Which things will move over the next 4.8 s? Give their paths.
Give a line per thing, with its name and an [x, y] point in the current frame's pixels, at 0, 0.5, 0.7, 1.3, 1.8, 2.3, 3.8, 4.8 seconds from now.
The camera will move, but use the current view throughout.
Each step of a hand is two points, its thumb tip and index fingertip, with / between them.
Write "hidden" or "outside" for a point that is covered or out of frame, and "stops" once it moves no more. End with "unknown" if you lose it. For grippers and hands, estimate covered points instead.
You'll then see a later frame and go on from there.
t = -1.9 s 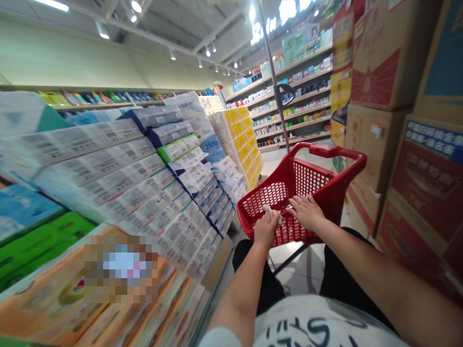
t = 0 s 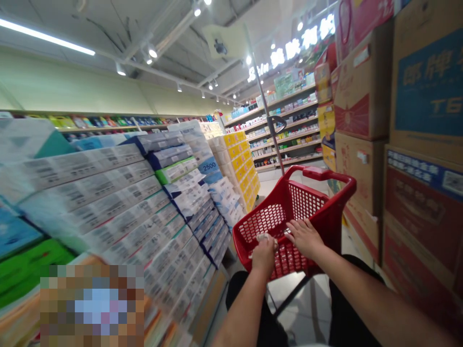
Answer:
grayish-white cleaning rag: [265, 239] [267, 237] [269, 242] [268, 245] [258, 253] [255, 254] [279, 244] [277, 247]
left hand: [272, 245]/[272, 239] [276, 243]/[275, 238] [276, 245]/[276, 240] [279, 237]/[276, 242] [280, 239]/[278, 240] [282, 237]/[280, 241] [279, 245]/[278, 244] [274, 243]/[272, 247]

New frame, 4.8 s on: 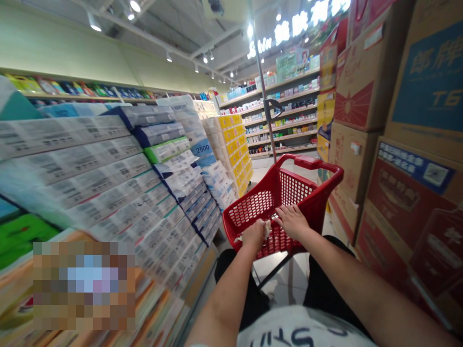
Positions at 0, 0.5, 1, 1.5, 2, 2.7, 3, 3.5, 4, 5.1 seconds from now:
grayish-white cleaning rag: [265, 228] [265, 229] [258, 227] [262, 231] [262, 230] [265, 230] [264, 230] [268, 229] [263, 225] [258, 234]
left hand: [263, 225]/[261, 228] [264, 228]/[263, 228] [256, 227]/[254, 231] [259, 230]/[257, 229] [258, 232]/[259, 230] [263, 231]/[263, 230] [263, 228]/[262, 226] [267, 227]/[263, 228] [259, 226]/[257, 230] [248, 231]/[250, 230]
right hand: [276, 217]/[275, 209] [276, 218]/[276, 209] [276, 218]/[276, 209] [276, 217]/[277, 209] [277, 217]/[278, 208] [277, 218]/[278, 209] [276, 218]/[277, 209] [278, 219]/[279, 209] [276, 219]/[277, 210] [269, 235]/[260, 230]

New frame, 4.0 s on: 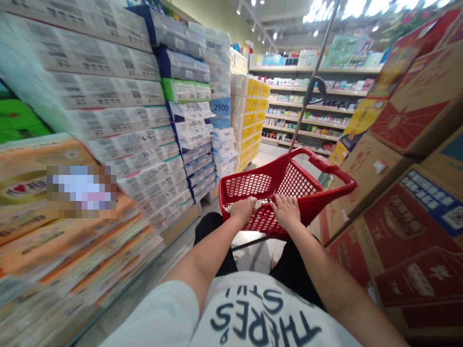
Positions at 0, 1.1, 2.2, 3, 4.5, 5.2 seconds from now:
grayish-white cleaning rag: [257, 203] [251, 209] [260, 216] [258, 217] [249, 225] [253, 227]
left hand: [254, 203]/[250, 206] [242, 203]/[244, 203] [251, 198]/[252, 194] [258, 206]/[253, 211] [254, 208]/[253, 208] [254, 209]/[253, 207]
right hand: [272, 203]/[276, 195] [261, 213]/[255, 207] [267, 215]/[269, 209] [262, 222]/[254, 214] [251, 226]/[245, 224] [254, 226]/[249, 228]

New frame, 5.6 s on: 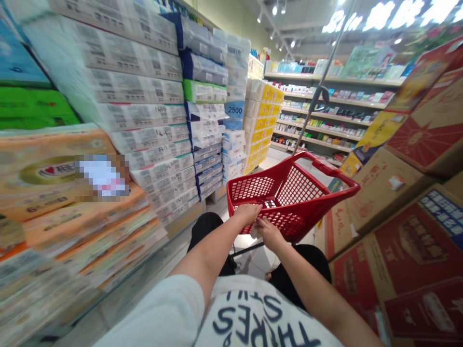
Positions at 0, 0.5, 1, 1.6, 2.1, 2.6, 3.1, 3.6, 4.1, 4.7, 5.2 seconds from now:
grayish-white cleaning rag: [255, 229] [258, 229] [257, 228] [253, 230] [260, 227] [266, 223] [270, 225] [275, 219] [271, 224] [269, 204] [269, 208]
right hand: [259, 229]/[254, 228] [259, 227]/[252, 223] [261, 228]/[255, 224] [257, 230]/[250, 225] [261, 227]/[255, 223] [270, 224]/[263, 220] [274, 224]/[267, 219] [279, 221]/[273, 213] [277, 224]/[270, 219] [281, 209]/[271, 200] [281, 210]/[275, 208]

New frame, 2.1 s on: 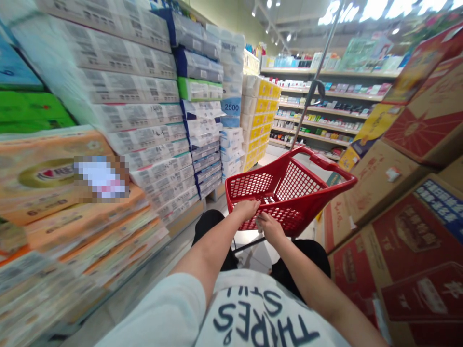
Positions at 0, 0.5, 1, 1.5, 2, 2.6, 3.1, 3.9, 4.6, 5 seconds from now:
grayish-white cleaning rag: [260, 223] [265, 218] [270, 220] [274, 214] [270, 219] [268, 199] [268, 203] [266, 203] [274, 200] [269, 208]
left hand: [258, 207]/[258, 206] [259, 202]/[257, 206] [259, 202]/[256, 206] [259, 201]/[256, 206] [259, 203]/[257, 206] [259, 203]/[256, 206] [261, 201]/[257, 206] [264, 199]/[262, 200] stops
right hand: [260, 223]/[254, 219] [269, 219]/[262, 216] [273, 219]/[266, 214] [278, 215]/[272, 208] [276, 218]/[269, 214] [279, 204]/[270, 196] [280, 205]/[273, 203] [274, 206]/[262, 197] [276, 208]/[270, 196] [270, 218]/[262, 214]

